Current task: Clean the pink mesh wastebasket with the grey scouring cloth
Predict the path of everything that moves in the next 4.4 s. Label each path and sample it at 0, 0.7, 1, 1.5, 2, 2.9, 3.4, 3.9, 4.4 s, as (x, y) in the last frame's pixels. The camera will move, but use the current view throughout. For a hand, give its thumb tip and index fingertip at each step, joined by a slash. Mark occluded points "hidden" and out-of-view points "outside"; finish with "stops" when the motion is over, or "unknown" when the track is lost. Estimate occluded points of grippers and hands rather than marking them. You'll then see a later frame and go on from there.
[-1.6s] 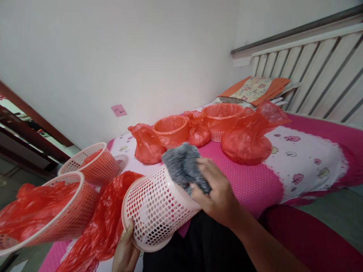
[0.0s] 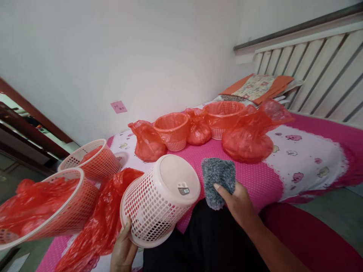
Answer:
pink mesh wastebasket: (161, 200) (161, 207) (165, 204) (164, 204) (161, 205) (159, 202) (152, 195) (152, 188) (149, 182)
grey scouring cloth: (218, 180) (179, 170) (189, 165) (214, 190) (187, 192) (219, 183) (217, 194) (214, 207) (215, 209)
left hand: (131, 220)/(135, 207) (135, 219)/(140, 210) (135, 220)/(139, 211) (135, 220)/(137, 209) (135, 219)/(139, 209) (134, 226)/(134, 213) (125, 214)/(126, 202) (137, 199)/(133, 191) (151, 208)/(148, 198)
right hand: (215, 182)/(213, 178) (182, 184)/(178, 170) (190, 171)/(184, 162) (213, 189)/(208, 186) (195, 199)/(187, 192) (218, 182)/(216, 181) unknown

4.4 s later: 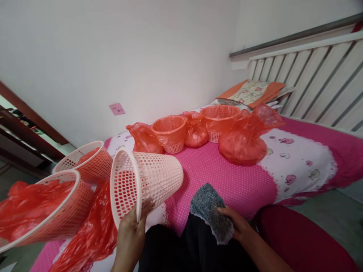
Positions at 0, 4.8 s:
pink mesh wastebasket: (146, 184) (172, 191)
grey scouring cloth: (210, 211) (225, 208)
left hand: (147, 210)/(144, 201) (180, 223)/(184, 221)
right hand: (217, 206)/(211, 212) (231, 205)/(225, 203)

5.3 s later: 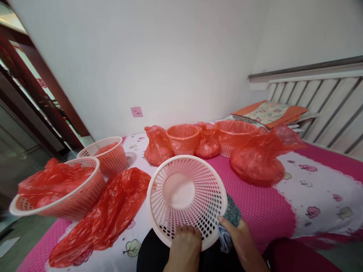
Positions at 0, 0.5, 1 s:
pink mesh wastebasket: (187, 201) (187, 215) (197, 212)
grey scouring cloth: (229, 219) (238, 228) (257, 212)
left hand: (198, 247)/(196, 238) (172, 175)/(171, 161) (185, 169)/(188, 164)
right hand: (218, 214)/(219, 208) (227, 221)/(224, 214) (250, 213)/(251, 208)

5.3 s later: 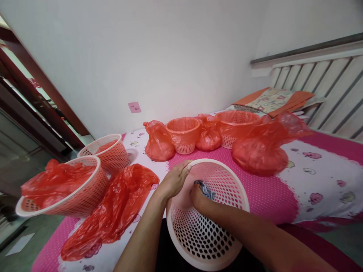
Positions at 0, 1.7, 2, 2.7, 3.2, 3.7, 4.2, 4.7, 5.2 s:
pink mesh wastebasket: (206, 214) (200, 211) (193, 206) (180, 199) (172, 190) (176, 178) (178, 176) (177, 174) (171, 161)
grey scouring cloth: (205, 190) (187, 194) (250, 186) (224, 181) (223, 177) (207, 194) (214, 185) stops
left hand: (192, 164)/(199, 161) (185, 164)/(190, 161) (162, 171)/(157, 158) (174, 225)/(167, 210) (167, 218)/(161, 204) (172, 201)/(171, 190) (168, 193)/(165, 183) (180, 196)/(175, 188) (175, 197)/(164, 193)
right hand: (181, 191)/(182, 185) (187, 194)/(188, 192) (247, 183)/(243, 177) (221, 182)/(221, 175) (220, 177)/(218, 177) (201, 187)/(198, 183) (211, 183)/(210, 181) (215, 182)/(214, 181) (215, 182)/(215, 182)

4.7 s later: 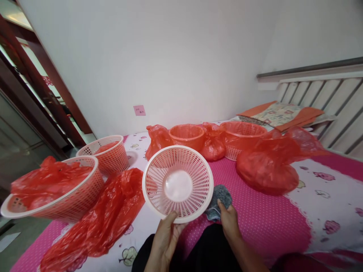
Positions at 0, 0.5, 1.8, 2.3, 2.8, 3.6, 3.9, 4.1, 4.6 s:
pink mesh wastebasket: (178, 184) (172, 170) (183, 189) (181, 191) (179, 188) (172, 187) (175, 190) (179, 192) (183, 192)
grey scouring cloth: (218, 202) (216, 202) (227, 203) (227, 204) (223, 205) (218, 206) (219, 206) (222, 206) (233, 208)
left hand: (180, 211)/(174, 200) (174, 211)/(161, 204) (183, 221)/(178, 204) (185, 226)/(186, 213) (184, 223)/(182, 215) (180, 221)/(176, 210) (182, 224)/(179, 222) (183, 225)/(182, 224) (186, 227)/(184, 211)
right hand: (218, 198)/(217, 197) (218, 198)/(217, 198) (219, 199)/(220, 197) (219, 200)/(219, 198) (223, 199)/(222, 197) (219, 202)/(219, 199) (219, 202)/(219, 199) (220, 202)/(219, 199) (235, 206)/(236, 202)

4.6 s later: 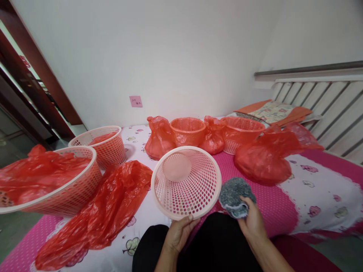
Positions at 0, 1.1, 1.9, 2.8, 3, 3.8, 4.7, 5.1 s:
pink mesh wastebasket: (186, 183) (193, 184) (189, 186) (183, 184) (186, 183) (191, 183) (199, 188) (197, 187)
grey scouring cloth: (236, 196) (175, 179) (175, 184) (175, 210) (180, 215) (193, 226) (182, 175) (182, 178)
left hand: (192, 216)/(188, 201) (194, 219)/(194, 203) (192, 222)/(194, 207) (189, 221)/(186, 207) (192, 225)/(186, 208) (195, 220)/(201, 222) (196, 226)/(193, 211) (193, 224)/(192, 210)
right hand: (239, 194)/(238, 191) (180, 185)/(175, 181) (178, 189)/(175, 188) (187, 219)/(180, 219) (193, 222)/(182, 223) (198, 221)/(190, 212) (185, 180)/(184, 173) (185, 182)/(182, 179)

